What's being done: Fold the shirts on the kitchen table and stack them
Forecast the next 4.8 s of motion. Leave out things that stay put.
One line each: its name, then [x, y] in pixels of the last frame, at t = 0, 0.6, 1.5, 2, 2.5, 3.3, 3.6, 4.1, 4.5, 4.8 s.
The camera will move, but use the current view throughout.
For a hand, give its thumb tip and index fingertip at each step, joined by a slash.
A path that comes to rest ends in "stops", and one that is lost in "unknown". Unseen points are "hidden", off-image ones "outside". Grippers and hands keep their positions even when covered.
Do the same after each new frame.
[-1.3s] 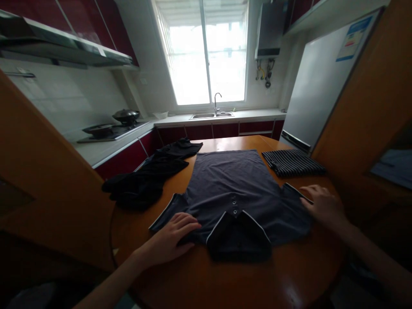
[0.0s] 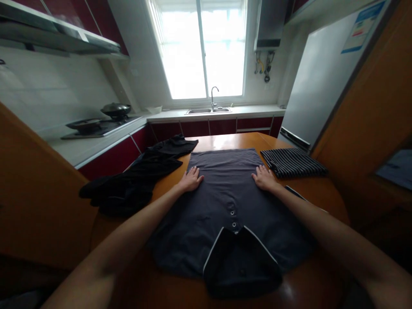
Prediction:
left hand: [206, 176]/[203, 169] [207, 158]/[205, 154] [215, 163]/[214, 157] [223, 185]/[226, 176] [229, 211]/[232, 200] [223, 204]/[226, 193] [225, 213]/[225, 198] [225, 214]/[226, 199] [209, 216]/[213, 200] [168, 208]/[169, 200]
right hand: [249, 175]/[254, 168] [243, 156]/[246, 152] [228, 159]/[230, 153] [227, 175]/[225, 166] [249, 188]/[248, 179] [254, 202]/[248, 190] [230, 189]/[229, 181] [230, 192]/[230, 184] stops

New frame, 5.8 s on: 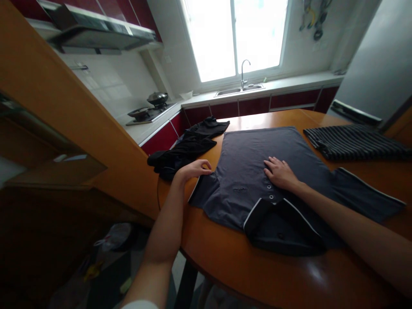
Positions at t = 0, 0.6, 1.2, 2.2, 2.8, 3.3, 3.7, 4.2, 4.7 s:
left hand: [214, 174]/[211, 171] [213, 179]/[210, 176] [211, 179]/[209, 175] [229, 159]/[230, 162] [226, 171]/[227, 169] [223, 166]/[223, 170] [226, 171]/[223, 172] [223, 170]/[220, 172] [215, 158]/[219, 159]
right hand: [265, 169]/[264, 162] [235, 247]/[233, 239] [234, 257]/[232, 251] [239, 195]/[232, 193] [250, 189]/[247, 191] [252, 194]/[249, 194] [251, 194]/[247, 192] [250, 194]/[245, 191] [247, 194]/[241, 187]

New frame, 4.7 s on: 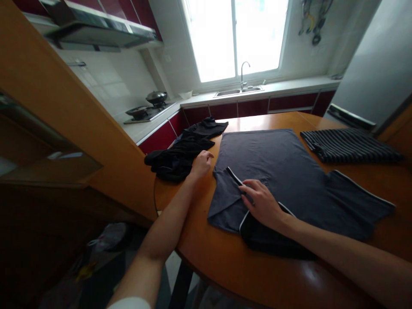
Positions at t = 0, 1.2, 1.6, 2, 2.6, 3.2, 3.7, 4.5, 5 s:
left hand: [212, 158]/[216, 160] [219, 170]/[215, 172] [218, 170]/[214, 173] [219, 173]/[214, 173] [217, 170]/[214, 171] [219, 171]/[213, 174] [237, 174]/[241, 165] [239, 176]/[242, 167] unknown
right hand: [243, 195]/[237, 188] [240, 206]/[235, 191] stops

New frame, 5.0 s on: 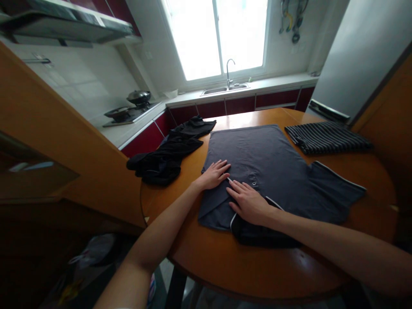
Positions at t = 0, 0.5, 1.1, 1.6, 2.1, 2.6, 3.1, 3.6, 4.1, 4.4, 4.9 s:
right hand: [230, 203]/[225, 189] [230, 203]/[225, 189] [262, 161]/[259, 155] [342, 178]/[347, 178] [341, 180]/[340, 179] [320, 152]/[312, 154] [306, 157]/[297, 156] [303, 156]/[297, 157] [300, 158]/[296, 158] [299, 163]/[297, 162] [311, 150]/[307, 153]

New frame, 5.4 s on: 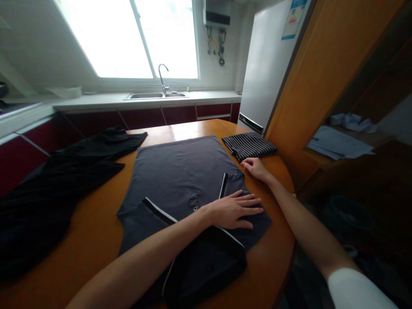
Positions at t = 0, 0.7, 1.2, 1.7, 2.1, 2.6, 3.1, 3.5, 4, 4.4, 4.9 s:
left hand: [254, 228]/[268, 212] [247, 198]/[244, 181] [242, 194]/[238, 178] [219, 169]/[219, 161] [152, 190]/[157, 182] [152, 201]/[161, 195] [152, 202]/[159, 196] [158, 207]/[165, 201] [166, 207]/[166, 192] [169, 208]/[167, 194] [161, 206]/[159, 193]
right hand: [242, 163]/[241, 166] [241, 164]/[240, 167] [236, 174]/[237, 168] [245, 159]/[243, 163] [236, 162]/[232, 163] [225, 168]/[226, 169] [225, 177]/[227, 177] [225, 175]/[227, 176] [218, 175]/[215, 168] [211, 185]/[208, 174] [217, 180]/[215, 171]

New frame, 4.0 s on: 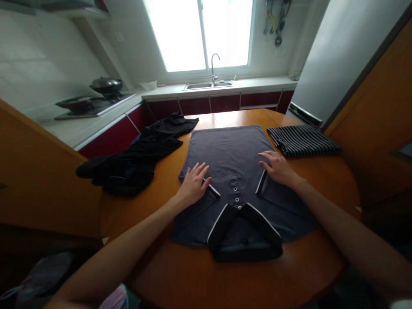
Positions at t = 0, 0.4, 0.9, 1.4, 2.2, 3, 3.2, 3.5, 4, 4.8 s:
left hand: [211, 179]/[211, 168] [213, 181]/[211, 170] [207, 177]/[205, 167] [206, 178]/[205, 167] [206, 178]/[204, 167] [206, 178]/[205, 167] [206, 178]/[205, 167] [207, 178]/[206, 168] [239, 240]/[253, 214] [229, 216]/[248, 209]
right hand: [260, 162]/[257, 155] [250, 170]/[248, 160] [257, 168]/[255, 159] [256, 168]/[255, 159] unknown

